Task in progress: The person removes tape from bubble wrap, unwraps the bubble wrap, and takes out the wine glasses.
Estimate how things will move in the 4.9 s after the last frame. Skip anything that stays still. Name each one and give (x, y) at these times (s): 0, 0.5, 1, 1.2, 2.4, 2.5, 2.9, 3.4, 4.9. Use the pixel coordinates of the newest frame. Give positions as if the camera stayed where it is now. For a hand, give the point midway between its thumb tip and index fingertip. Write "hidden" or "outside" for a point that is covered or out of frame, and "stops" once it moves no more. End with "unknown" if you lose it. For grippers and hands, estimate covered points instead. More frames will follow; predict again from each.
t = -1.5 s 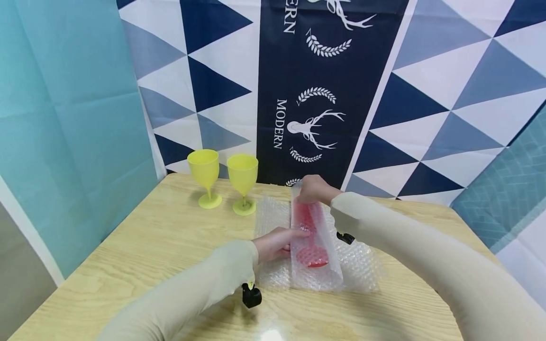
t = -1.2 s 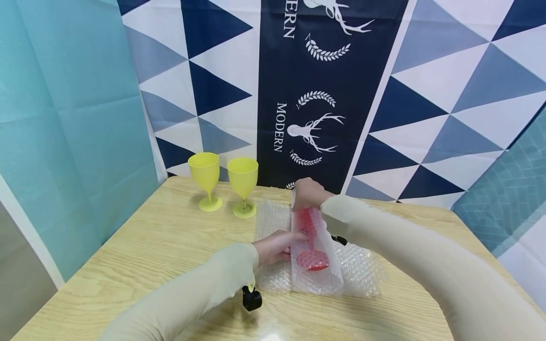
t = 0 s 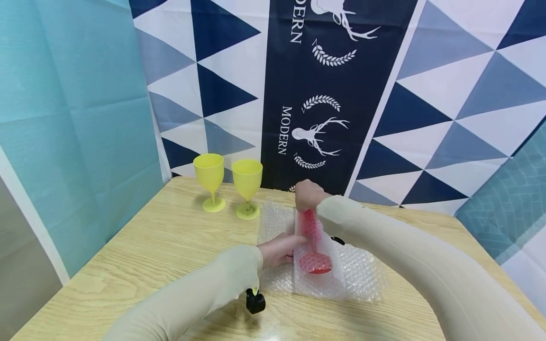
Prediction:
red plastic wine glass: (311, 238) (312, 238) (314, 238) (314, 238) (316, 235) (316, 236) (316, 235) (317, 234) (332, 233)
right hand: (312, 204) (313, 202) (317, 201) (320, 201) (337, 193) (343, 194) (360, 208) (349, 239) (355, 281)

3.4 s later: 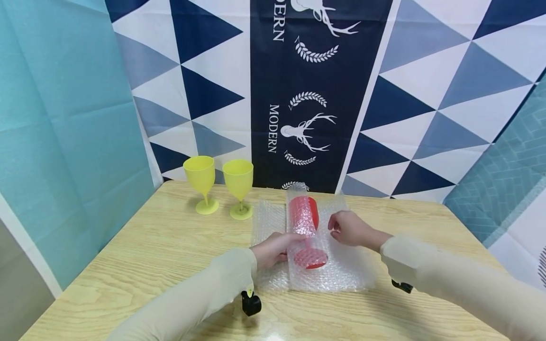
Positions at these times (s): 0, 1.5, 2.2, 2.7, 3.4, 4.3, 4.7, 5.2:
red plastic wine glass: (306, 229) (318, 228) stops
left hand: (314, 240) (315, 238) (313, 236) (308, 218) (325, 251) (299, 262) (292, 262) (284, 264)
right hand: (340, 232) (347, 273) (353, 275) stops

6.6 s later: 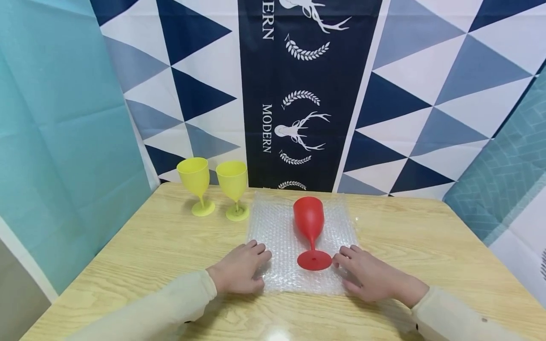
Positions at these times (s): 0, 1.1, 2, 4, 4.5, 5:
left hand: (273, 271) (288, 247) (312, 205) (326, 215) stops

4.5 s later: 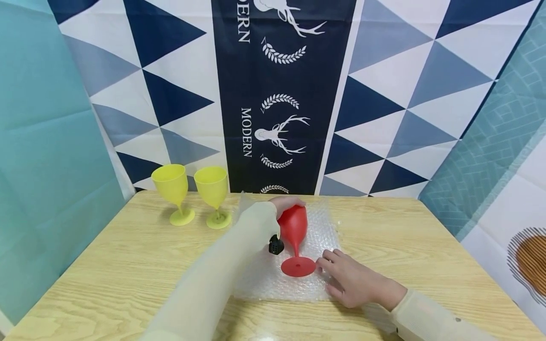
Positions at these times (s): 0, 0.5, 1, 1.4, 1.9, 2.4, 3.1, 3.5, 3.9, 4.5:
red plastic wine glass: (294, 234) (293, 233) (291, 233) (292, 235) (294, 245) (299, 252) (282, 246) (263, 238) (244, 230) (220, 215)
left hand: (306, 224) (305, 220) (305, 203) (307, 204) (306, 210) (314, 218) (296, 222) (271, 213) (249, 206) (222, 195)

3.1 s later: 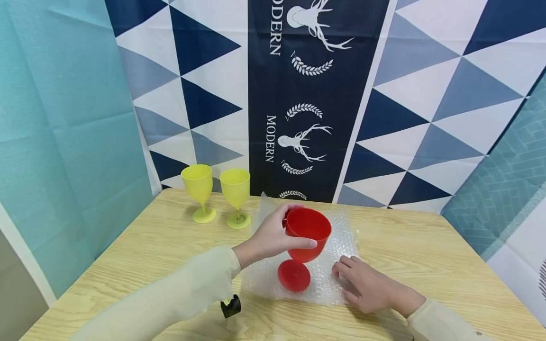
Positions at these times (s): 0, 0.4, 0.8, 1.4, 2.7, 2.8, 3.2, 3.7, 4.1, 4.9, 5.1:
red plastic wine glass: (304, 247) (286, 237) (269, 229) (248, 213) (204, 216) (204, 216) (206, 216) (206, 215) (207, 214) stops
left hand: (318, 224) (295, 214) (274, 206) (250, 194) (209, 191) (209, 191) (210, 191) (210, 192) (210, 193) (216, 205) (214, 212)

